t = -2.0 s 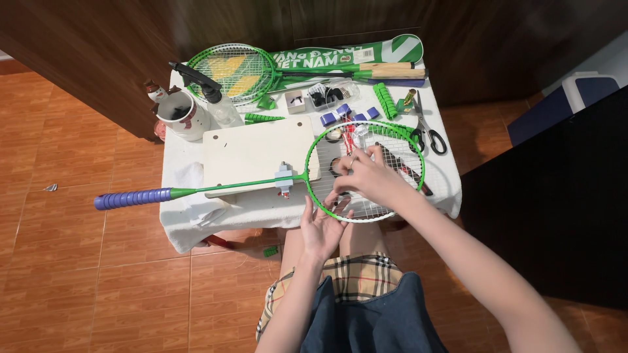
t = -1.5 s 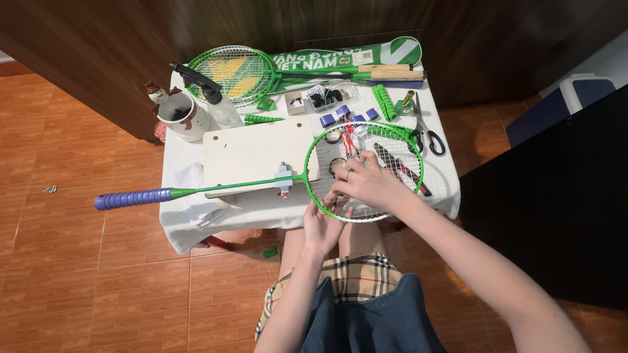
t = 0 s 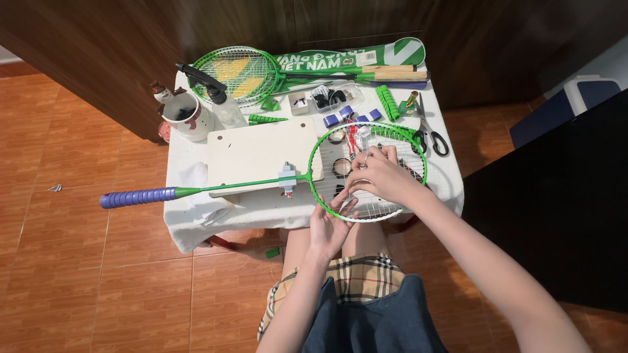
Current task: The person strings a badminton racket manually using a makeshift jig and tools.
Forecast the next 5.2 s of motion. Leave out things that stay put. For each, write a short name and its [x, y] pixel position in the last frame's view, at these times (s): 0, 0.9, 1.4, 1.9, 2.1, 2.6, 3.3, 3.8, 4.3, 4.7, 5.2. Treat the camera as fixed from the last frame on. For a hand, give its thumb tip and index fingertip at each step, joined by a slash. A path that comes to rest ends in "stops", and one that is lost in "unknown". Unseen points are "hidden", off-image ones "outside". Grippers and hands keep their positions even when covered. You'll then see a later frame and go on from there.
thin white racket string: [348, 191] [347, 202] [350, 202] [350, 202] [351, 202] [352, 212] [366, 233] [368, 223] [363, 213] stops
left hand: [320, 195]/[348, 190] [318, 204]/[341, 199] [322, 205]/[348, 195] [323, 205]/[350, 200] [320, 209]/[348, 203] [325, 212]/[351, 210] [372, 234]/[382, 240] [366, 232]/[375, 242] [360, 223]/[364, 210] [358, 220]/[367, 214] [355, 217]/[367, 214]
right hand: [352, 193]/[351, 190] [346, 201]/[347, 196] [357, 202]/[353, 200] [353, 203]/[358, 197] [352, 203]/[359, 196] [359, 211]/[354, 212] [383, 239]/[378, 242] [378, 213]/[376, 213] [383, 200]/[374, 191] stops

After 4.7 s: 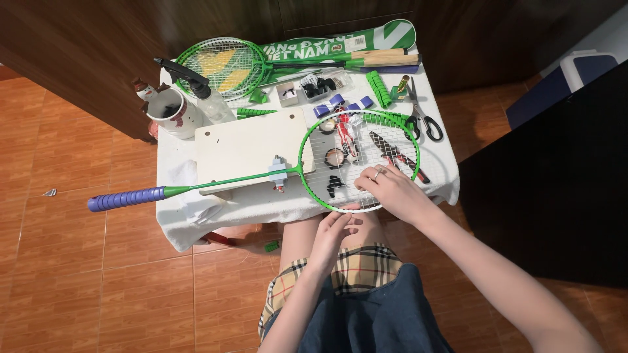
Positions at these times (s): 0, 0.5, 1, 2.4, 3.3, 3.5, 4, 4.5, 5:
thin white racket string: [353, 207] [353, 207] [353, 207] [416, 248] [342, 226] [353, 213] [349, 222] [352, 227] [355, 245]
left hand: [348, 214]/[358, 207] [345, 211]/[358, 208] [347, 214]/[358, 209] [345, 208]/[364, 220] [365, 251]/[357, 251] [377, 251]/[382, 241] [359, 256]/[365, 253] [376, 260]/[377, 257] [350, 306]/[350, 299]
right hand: [372, 192]/[361, 184] [373, 190]/[362, 184] [371, 193]/[360, 191] [502, 302]/[504, 305] [388, 128]/[391, 115] [353, 118]/[353, 113] [349, 112]/[351, 121] [358, 109]/[359, 110] [370, 236]/[357, 243]

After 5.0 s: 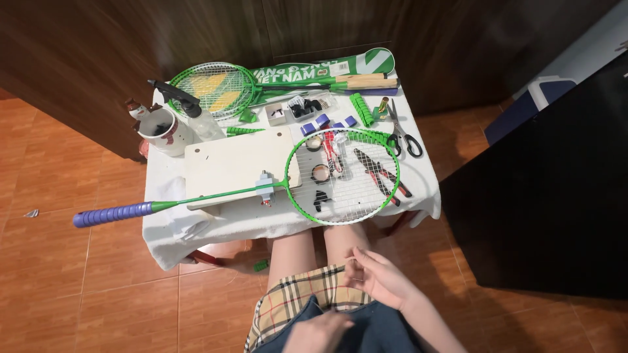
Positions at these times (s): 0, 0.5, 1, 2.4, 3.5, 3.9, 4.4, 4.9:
thin white racket string: [345, 261] [339, 268] [350, 260] [319, 228] [326, 286] [320, 288] stops
left hand: [342, 324]/[342, 317] [195, 296]/[200, 286] [344, 244]/[352, 241] [316, 223]/[321, 233] [315, 223]/[318, 235] [316, 224]/[318, 235] [318, 226]/[318, 237] [313, 224]/[319, 238]
right hand: [359, 251]/[347, 259] [371, 261]/[362, 270] [365, 301]/[362, 300] [337, 130]/[341, 135] [358, 195]/[342, 197] [359, 194]/[343, 196] [356, 183]/[340, 181] [353, 170]/[340, 172]

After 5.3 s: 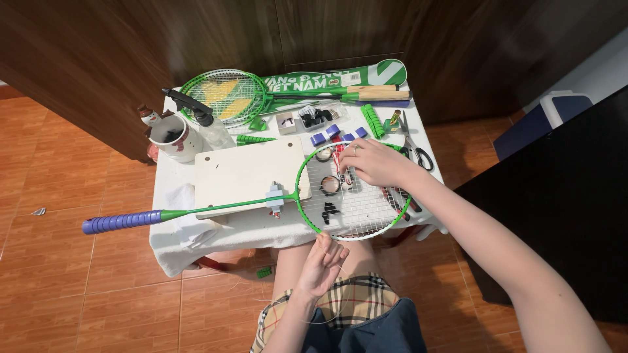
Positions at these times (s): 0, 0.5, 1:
thin white racket string: [326, 298] [327, 297] [327, 280]
right hand: [358, 171]/[347, 172] [371, 153]/[354, 146] [347, 259]/[333, 240]

